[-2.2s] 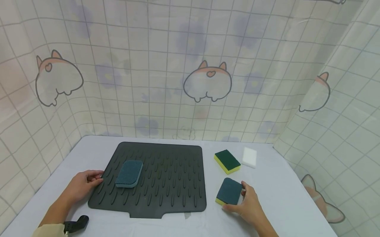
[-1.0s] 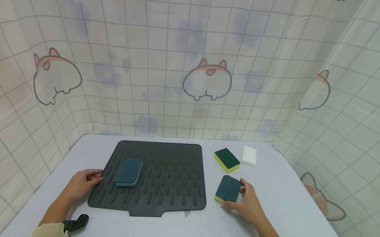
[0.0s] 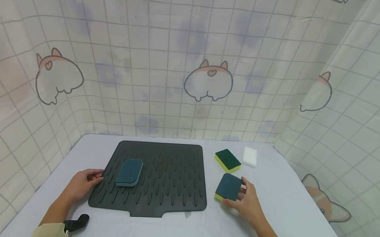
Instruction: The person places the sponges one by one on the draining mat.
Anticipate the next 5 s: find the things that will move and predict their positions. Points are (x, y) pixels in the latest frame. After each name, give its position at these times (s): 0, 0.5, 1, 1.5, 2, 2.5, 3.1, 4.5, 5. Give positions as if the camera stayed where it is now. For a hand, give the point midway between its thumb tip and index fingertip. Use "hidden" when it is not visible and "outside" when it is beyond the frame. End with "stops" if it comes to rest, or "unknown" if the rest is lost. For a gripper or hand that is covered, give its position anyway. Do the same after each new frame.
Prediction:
teal and yellow rounded sponge: (228, 188) (227, 185) (222, 183) (219, 183) (215, 182) (210, 180) (205, 180) (196, 178) (193, 177)
right hand: (230, 185) (228, 182) (225, 180) (221, 180) (217, 179) (212, 177) (208, 176) (199, 174) (196, 174)

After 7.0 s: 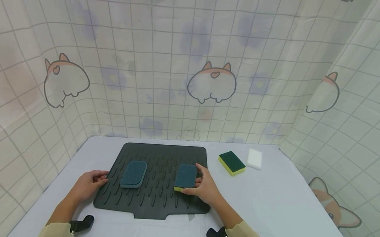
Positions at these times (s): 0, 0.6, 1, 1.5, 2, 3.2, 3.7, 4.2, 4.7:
teal and yellow rounded sponge: (186, 178) (183, 177) (181, 177) (180, 177) (177, 177) (172, 177) (168, 175) (165, 174) (163, 174)
right hand: (190, 174) (187, 173) (185, 174) (183, 173) (182, 173) (176, 172) (173, 171) (170, 170) (168, 170)

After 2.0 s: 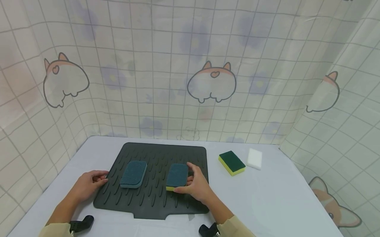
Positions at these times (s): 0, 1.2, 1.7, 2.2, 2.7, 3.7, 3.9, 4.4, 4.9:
teal and yellow rounded sponge: (177, 176) (172, 176) (168, 175) (165, 174) (163, 173) stops
right hand: (182, 173) (176, 172) (173, 171) (170, 170) (168, 169) (166, 169) stops

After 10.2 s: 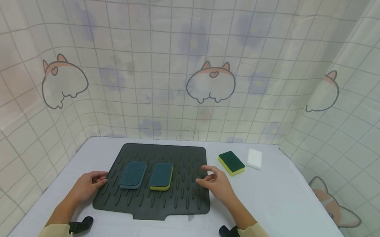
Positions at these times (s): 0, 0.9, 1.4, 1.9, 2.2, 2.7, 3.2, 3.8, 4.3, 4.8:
right hand: (198, 171) (212, 168) (218, 165) (222, 164) (225, 163) (230, 160) (233, 159) (236, 159) (235, 161) (233, 162)

